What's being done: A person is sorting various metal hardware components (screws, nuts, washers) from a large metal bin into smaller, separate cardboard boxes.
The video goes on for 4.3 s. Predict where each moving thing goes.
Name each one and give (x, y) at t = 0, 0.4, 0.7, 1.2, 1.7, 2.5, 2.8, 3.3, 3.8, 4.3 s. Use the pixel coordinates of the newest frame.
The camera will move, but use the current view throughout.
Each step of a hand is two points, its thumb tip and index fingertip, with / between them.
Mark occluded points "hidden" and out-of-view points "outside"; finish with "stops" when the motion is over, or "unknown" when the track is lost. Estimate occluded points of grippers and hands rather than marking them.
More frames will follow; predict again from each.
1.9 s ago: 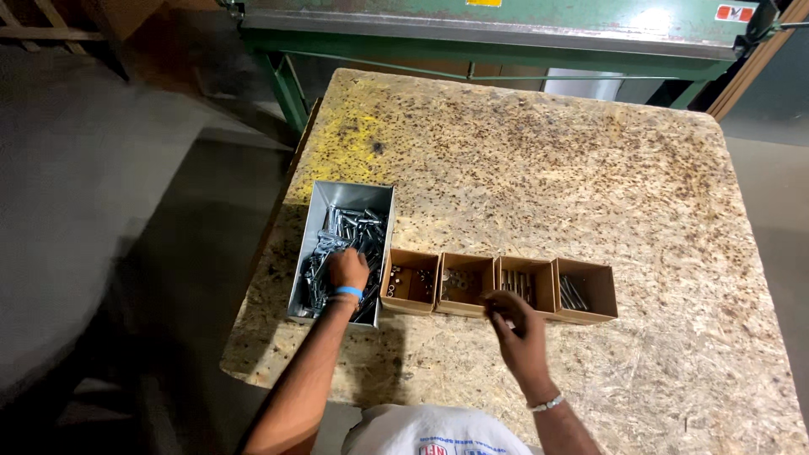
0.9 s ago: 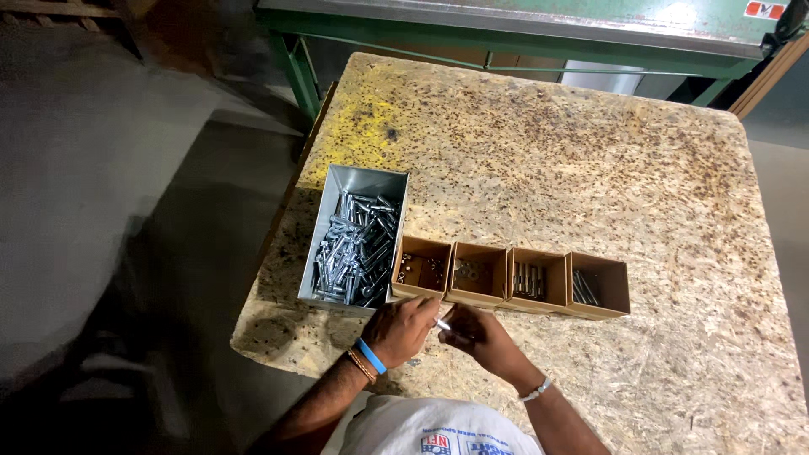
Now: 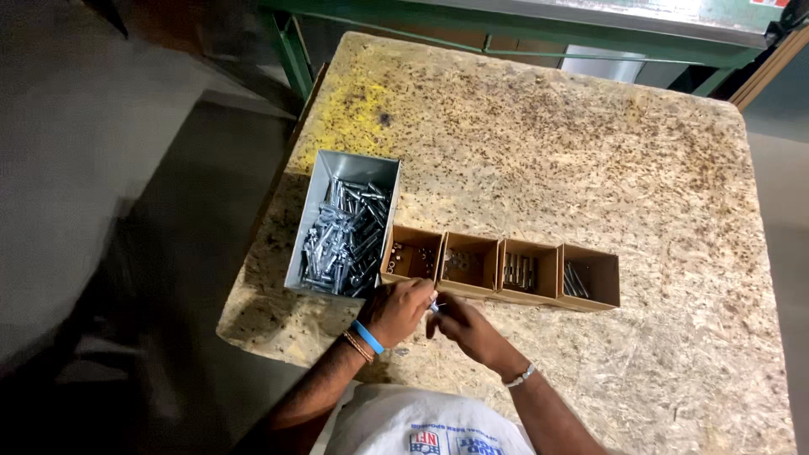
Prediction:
steel anchor bolt: (436, 308) (438, 299) (441, 290) (440, 281) hidden hidden (487, 363) (493, 262) (513, 271) (530, 264)
left hand: (423, 296)/(425, 303) (433, 278)/(416, 298) (435, 265)/(416, 292) (434, 260)/(421, 289) (420, 256)/(409, 245) (463, 355)/(447, 353) (452, 341)/(440, 343) (425, 285)/(419, 293) (427, 253)/(422, 251) (460, 285)/(455, 288)
right hand: (437, 318)/(432, 310) (437, 309)/(430, 305) (440, 295)/(441, 285) (441, 288)/(441, 283) (469, 277)/(478, 268) (477, 375)/(482, 356) (471, 364)/(479, 359) (478, 264)/(484, 254) (515, 279)/(509, 265) (529, 274)/(534, 272)

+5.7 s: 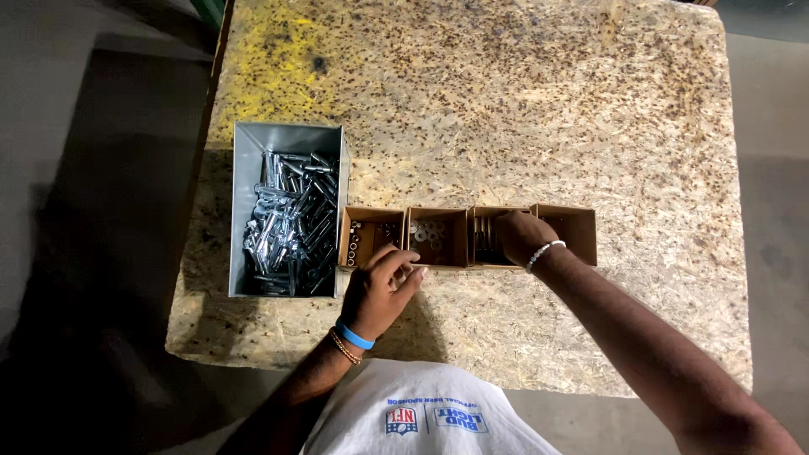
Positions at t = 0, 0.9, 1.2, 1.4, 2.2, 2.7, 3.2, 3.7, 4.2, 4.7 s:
steel anchor bolt: hidden hidden hidden hidden (516, 298) (562, 312) (562, 226) hidden hidden hidden
left hand: (421, 269)/(418, 261) (411, 267)/(405, 265) (409, 270)/(405, 269) (411, 272)/(410, 272) (510, 234)/(498, 246) (504, 224)/(495, 230) (402, 224)/(400, 243) (265, 241)/(268, 253) (273, 244)/(273, 251) (305, 234)/(304, 228)
right hand: (503, 235)/(504, 239) (482, 238)/(482, 241) (487, 239)/(489, 239) (517, 245)/(516, 247) (513, 301)/(504, 295) (564, 305)/(561, 292) (564, 232)/(570, 223) (503, 238)/(501, 238) (505, 242)/(504, 248) (497, 226)/(498, 229)

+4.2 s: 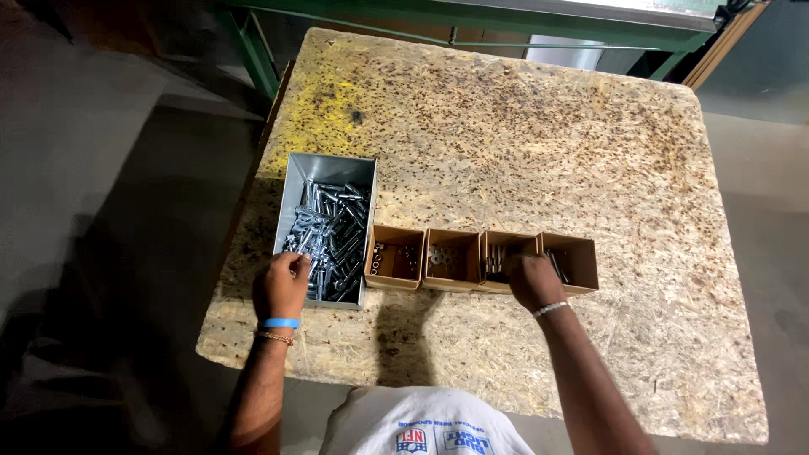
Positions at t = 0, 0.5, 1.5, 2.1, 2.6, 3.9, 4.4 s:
steel anchor bolt: hidden hidden (427, 315) (440, 314) (442, 319) (421, 262) (425, 267)
left hand: (306, 258)/(305, 266) (331, 258)/(330, 252) (421, 305)/(422, 290) (430, 321)/(432, 298) (425, 301)/(417, 312) (419, 244)/(395, 271) (422, 248)/(401, 271)
right hand: (514, 275)/(513, 282) (507, 263)/(507, 266) (435, 314)/(419, 300) (450, 316)/(434, 312) (427, 325)/(430, 312) (422, 268)/(421, 265) (426, 278)/(428, 271)

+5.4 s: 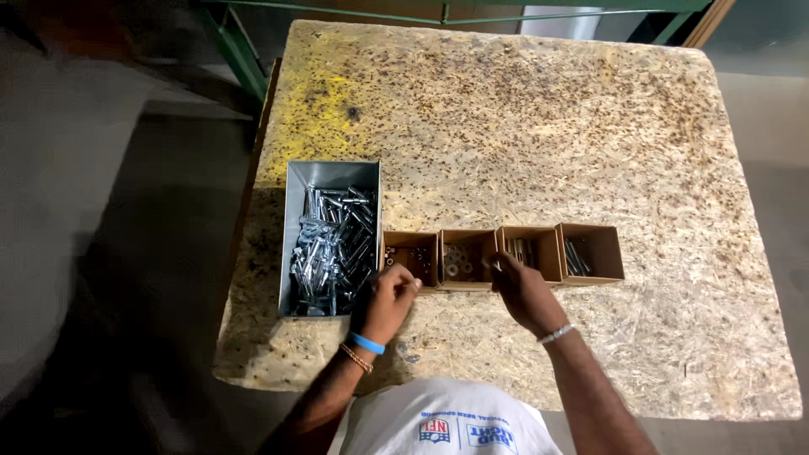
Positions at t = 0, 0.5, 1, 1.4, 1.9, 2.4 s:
steel anchor bolt: (496, 264) (486, 303) hidden hidden hidden hidden
left hand: (417, 281)/(411, 284) (482, 294)/(481, 312) (442, 308)/(446, 321) (416, 323)/(423, 343) (409, 324)/(417, 345) (423, 322)/(426, 344)
right hand: (491, 279)/(487, 268) (490, 316)/(492, 304) (514, 245)/(518, 243) (531, 251)/(527, 250) (504, 252)/(516, 250) (543, 248)/(544, 251)

